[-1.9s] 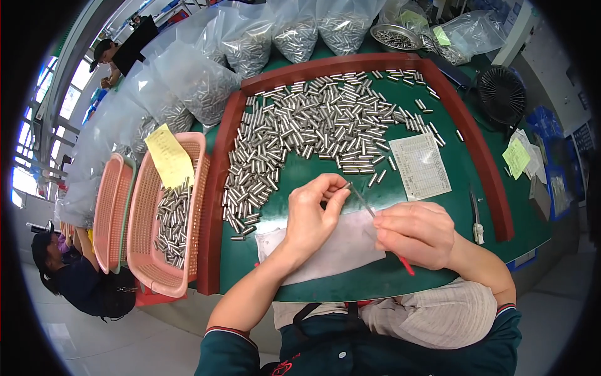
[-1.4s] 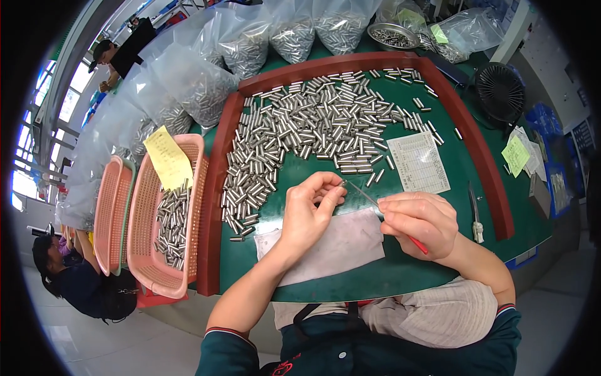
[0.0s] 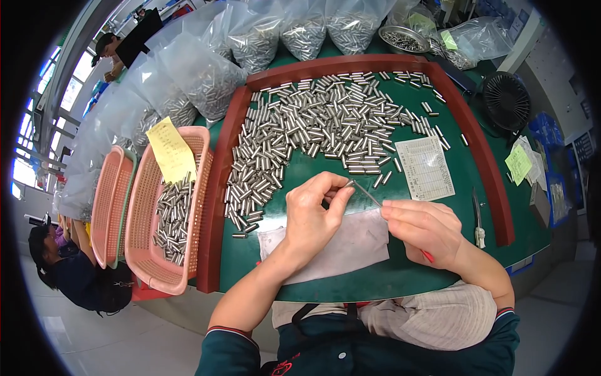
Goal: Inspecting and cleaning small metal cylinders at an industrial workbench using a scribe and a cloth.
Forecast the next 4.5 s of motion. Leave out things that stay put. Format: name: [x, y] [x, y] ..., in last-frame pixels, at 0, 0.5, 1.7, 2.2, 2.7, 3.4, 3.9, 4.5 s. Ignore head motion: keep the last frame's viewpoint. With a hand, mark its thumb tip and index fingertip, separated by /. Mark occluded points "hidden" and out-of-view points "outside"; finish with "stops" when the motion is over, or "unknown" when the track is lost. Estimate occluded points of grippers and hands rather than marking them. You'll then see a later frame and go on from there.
red-handled metal scribe: [393, 218] [396, 217] [394, 219] [395, 217] [395, 216] [395, 214] [408, 217] [399, 213]
small metal cylinder: [348, 184] [350, 185] [352, 183] [353, 186] [352, 188] [349, 182] [340, 174] [347, 183]
left hand: [345, 187]/[339, 183] [344, 184]/[354, 190] [344, 185]/[353, 183] [345, 188]/[354, 187] [345, 189]/[350, 188] [344, 186]/[347, 181] [333, 178]/[335, 172] [341, 184]/[345, 179]
right hand: [390, 235]/[392, 222] [385, 236]/[395, 224] [383, 236]/[392, 225] [383, 234]/[392, 222] [382, 227]/[391, 219] [384, 225]/[393, 214] [396, 229]/[406, 219] [385, 225]/[396, 216]

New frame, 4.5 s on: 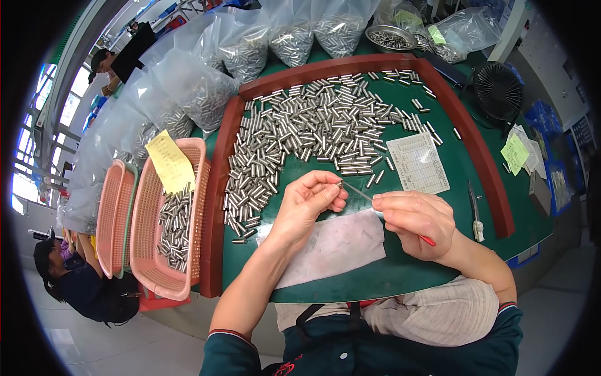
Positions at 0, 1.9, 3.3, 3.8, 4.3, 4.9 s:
red-handled metal scribe: [388, 211] [383, 210] [379, 241] [375, 230] [376, 228] [378, 225]
small metal cylinder: [339, 184] [337, 183] [315, 185] [299, 240] [301, 260] [305, 330]
left hand: [332, 186]/[336, 180] [333, 186]/[335, 179] [312, 188]/[313, 181] [299, 243]/[290, 242] [304, 260]/[296, 253] [293, 325]/[305, 326]
right hand: [375, 223]/[384, 213] [382, 218]/[379, 212] [366, 247]/[375, 240] [361, 236]/[371, 230] [365, 232]/[368, 226] [367, 226]/[372, 220]

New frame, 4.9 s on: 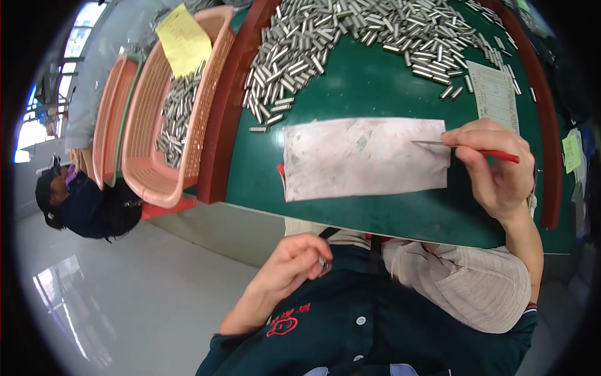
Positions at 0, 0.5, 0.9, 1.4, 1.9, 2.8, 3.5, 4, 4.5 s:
red-handled metal scribe: [465, 148] [465, 138] [472, 134] [470, 132] [471, 134] [471, 137] [456, 145] [496, 123] [485, 125]
small metal cylinder: [324, 264] [334, 227] [340, 226] [340, 224] [338, 226] [333, 248] [390, 70] [379, 79] [386, 82]
left hand: [311, 255]/[324, 257] [325, 220]/[334, 229] [331, 219]/[339, 229] [332, 217]/[341, 229] [329, 216]/[336, 234] [324, 227]/[331, 253] [378, 70]/[381, 61] [368, 79]/[372, 71] [373, 79]/[378, 79]
right hand: [449, 145]/[461, 139] [474, 137]/[472, 121] [485, 133]/[484, 121] [483, 132]/[483, 117] unknown

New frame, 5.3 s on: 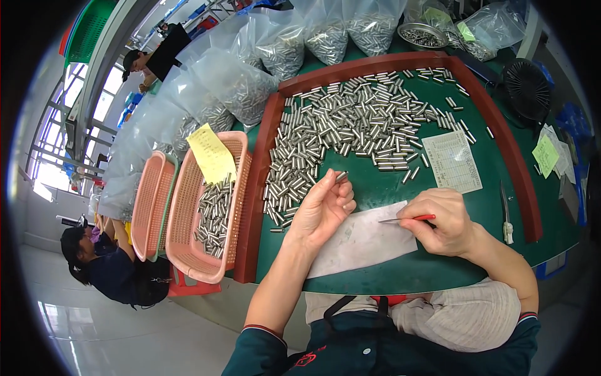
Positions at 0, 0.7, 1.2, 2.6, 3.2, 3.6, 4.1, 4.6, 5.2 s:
small metal cylinder: [341, 177] [337, 183] [316, 184] hidden hidden hidden hidden hidden hidden
small metal cylinder: hidden hidden hidden hidden [369, 193] [371, 195] [368, 191] [356, 179] [370, 188]
left hand: [325, 171]/[336, 180] [325, 170]/[344, 172] [302, 170]/[317, 168] [333, 149]/[334, 142] [363, 197]/[366, 193] [366, 201]/[368, 196] [366, 197]/[365, 192] [355, 185]/[353, 178] [367, 196]/[366, 188]
right hand: [399, 221]/[406, 217] [397, 221]/[406, 216] [397, 219]/[406, 215] [396, 221]/[405, 217] [406, 233]/[416, 214] [401, 235]/[411, 217] [400, 226]/[403, 212] [409, 238]/[406, 223] [408, 230]/[405, 221]

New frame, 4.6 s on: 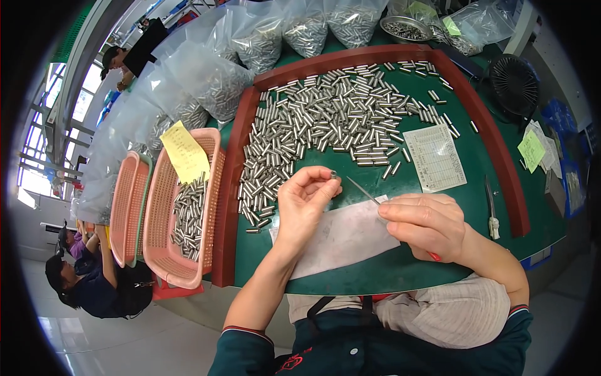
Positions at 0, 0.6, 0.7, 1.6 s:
small metal cylinder: [333, 176] [349, 185] [348, 185] [342, 183]
left hand: [332, 182]/[330, 174] [345, 193]/[344, 185] [345, 193]/[344, 185] [341, 191]/[338, 185]

